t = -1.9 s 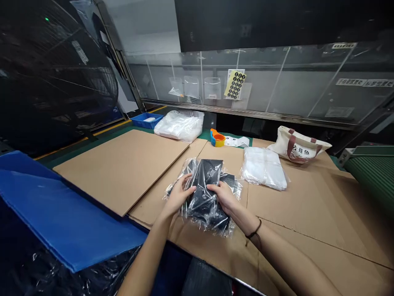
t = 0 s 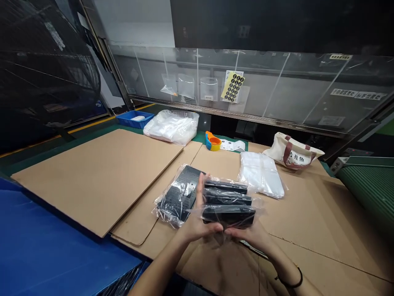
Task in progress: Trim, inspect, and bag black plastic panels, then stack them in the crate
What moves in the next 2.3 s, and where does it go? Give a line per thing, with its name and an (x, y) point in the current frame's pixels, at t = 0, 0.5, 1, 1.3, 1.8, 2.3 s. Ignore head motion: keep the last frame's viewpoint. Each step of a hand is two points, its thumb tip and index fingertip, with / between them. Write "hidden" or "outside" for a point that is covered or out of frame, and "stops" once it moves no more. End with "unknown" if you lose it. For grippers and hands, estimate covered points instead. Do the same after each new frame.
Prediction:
thick stack of bagged black panels: (228, 206) (227, 240) hidden outside outside outside
right hand: (226, 229)/(225, 211) (215, 286)/(202, 246) unknown

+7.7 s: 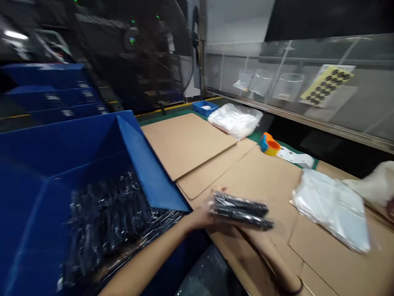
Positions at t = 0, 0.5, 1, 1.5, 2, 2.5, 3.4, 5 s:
small stack of bagged black panels: (240, 210) (186, 263) (91, 224) (113, 266) (113, 257) (123, 261) (128, 266) (125, 260)
left hand: (232, 225)/(231, 200) (169, 265)/(172, 238) (83, 243)/(69, 230) (94, 277)/(111, 254) (94, 274)/(105, 252) (103, 277)/(116, 254) (119, 270)/(124, 253) (126, 274)/(122, 258)

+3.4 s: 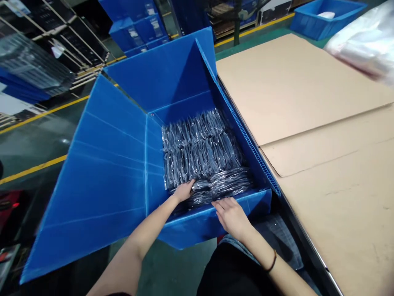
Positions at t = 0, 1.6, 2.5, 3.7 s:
left hand: (193, 192)/(195, 182) (200, 199)/(195, 186) (305, 127)/(301, 119) (282, 133)/(278, 119)
right hand: (216, 210)/(210, 203) (262, 230)/(249, 216) (350, 235)/(341, 221) (347, 234)/(337, 220)

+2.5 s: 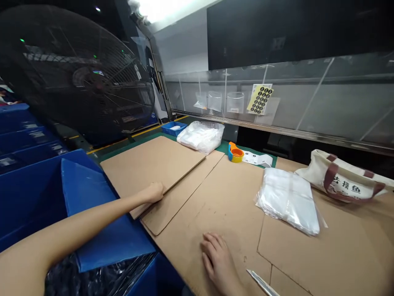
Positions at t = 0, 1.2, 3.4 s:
brown cardboard sheet: (153, 167) (154, 170) outside
left hand: (167, 191)/(165, 186) (157, 201)/(155, 191) unknown
right hand: (207, 253)/(199, 247) (206, 254)/(199, 248) (203, 269)/(201, 257)

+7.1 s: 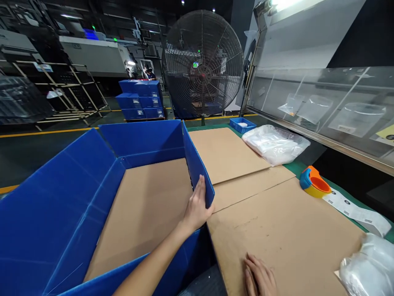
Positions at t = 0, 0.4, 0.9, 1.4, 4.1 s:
large blue plastic crate with flaps: (142, 206) (141, 207) (139, 206) (235, 225) (235, 225)
left hand: (210, 201)/(203, 176) (206, 201)/(196, 177) (210, 206)/(194, 178) (197, 191)/(197, 175) outside
right hand: (246, 272)/(242, 261) (246, 274)/(243, 262) (246, 276)/(243, 263) (223, 244)/(233, 222) unknown

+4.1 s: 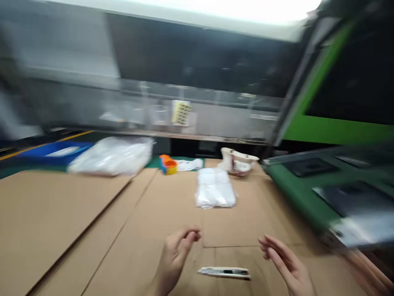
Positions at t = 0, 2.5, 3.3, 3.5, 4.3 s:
black vented plastic panel: hidden (221, 231) (222, 227) (222, 226) (218, 216)
left hand: (194, 232)/(200, 234) (185, 228)/(200, 225) (187, 214)/(205, 217) (187, 212)/(203, 216) (194, 208)/(194, 214)

